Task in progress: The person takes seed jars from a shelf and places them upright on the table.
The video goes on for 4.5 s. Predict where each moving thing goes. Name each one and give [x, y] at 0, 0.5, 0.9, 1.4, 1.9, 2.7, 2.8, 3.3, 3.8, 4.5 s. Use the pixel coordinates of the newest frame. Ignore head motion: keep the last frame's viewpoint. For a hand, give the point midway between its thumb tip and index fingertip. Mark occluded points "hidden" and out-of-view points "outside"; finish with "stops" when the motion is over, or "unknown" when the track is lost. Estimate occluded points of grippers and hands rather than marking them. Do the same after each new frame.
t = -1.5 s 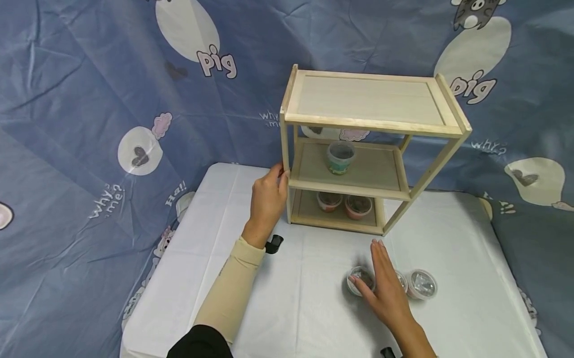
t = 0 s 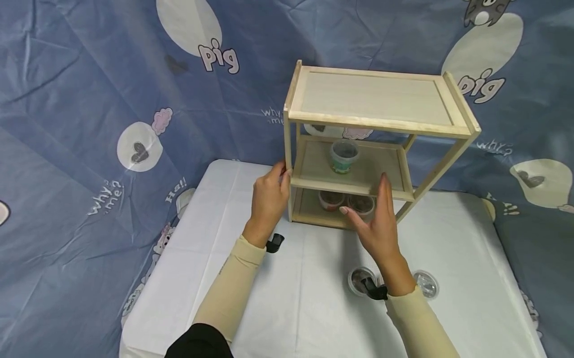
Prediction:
seed jar with green label: [343, 156] [343, 156] [343, 156] [343, 156] [344, 155] [344, 156] [345, 156] [351, 160] [355, 169] [351, 195]
right hand: [357, 193] [353, 179] [347, 167] [342, 156] [338, 152] [338, 153] [338, 154] [343, 158] [347, 167] [346, 194]

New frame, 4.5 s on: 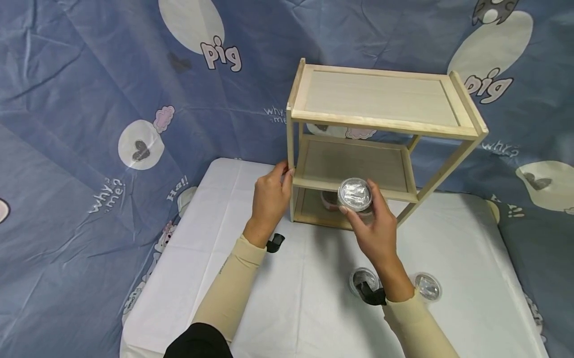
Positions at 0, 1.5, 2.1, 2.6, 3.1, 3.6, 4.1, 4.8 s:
seed jar with green label: [354, 196] [339, 242] [331, 263] [330, 272] [332, 275] [336, 277] stops
right hand: [349, 195] [332, 242] [324, 264] [324, 271] [327, 274] [331, 278] [332, 279] [333, 283]

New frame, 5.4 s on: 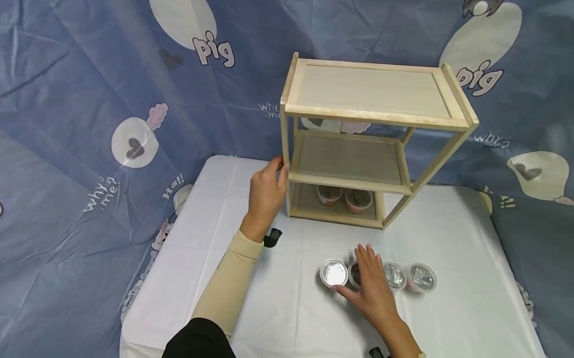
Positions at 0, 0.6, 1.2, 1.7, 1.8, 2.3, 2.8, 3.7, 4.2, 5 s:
right hand: [339, 268] [332, 277] [330, 276] [337, 263] [342, 257] [354, 237] [357, 218] [350, 194] stops

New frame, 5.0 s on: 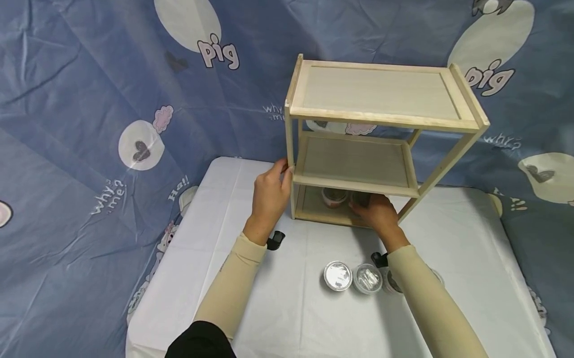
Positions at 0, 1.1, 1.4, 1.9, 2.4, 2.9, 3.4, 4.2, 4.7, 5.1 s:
seed jar with pink label: [361, 200] [362, 200] [362, 201] [355, 208] [346, 216] [336, 225] [324, 239] [305, 263] [304, 268] [305, 270]
right hand: [354, 196] [357, 194] [357, 198] [350, 206] [338, 214] [328, 223] [315, 236] [297, 262] [296, 268] [297, 271]

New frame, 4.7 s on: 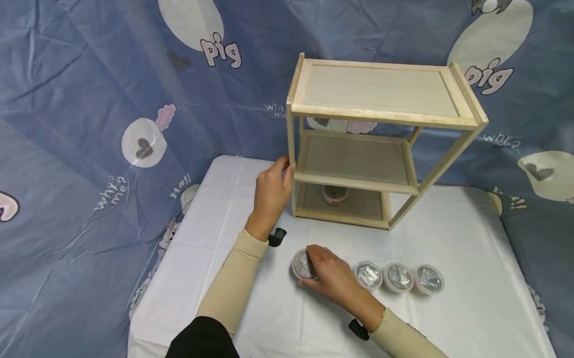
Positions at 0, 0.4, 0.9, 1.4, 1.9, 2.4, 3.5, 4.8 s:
right hand: [297, 265] [298, 268] [300, 269] [301, 260] [309, 244] [315, 228] [328, 198] [324, 192]

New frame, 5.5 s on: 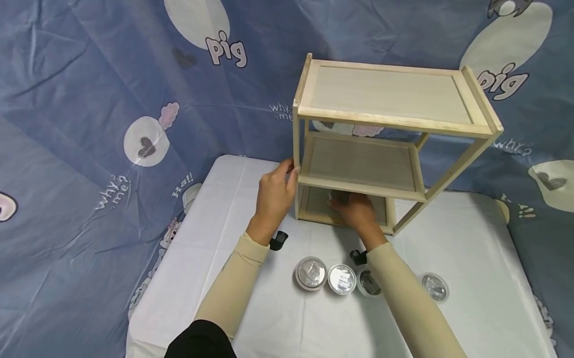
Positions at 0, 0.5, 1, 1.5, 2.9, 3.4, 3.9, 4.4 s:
seed jar with pink label: [340, 198] [338, 200] [328, 207] [310, 220] [276, 264] [275, 268] stops
right hand: [333, 194] [331, 197] [320, 208] [302, 220] [269, 266] [268, 271] [270, 270] [276, 264]

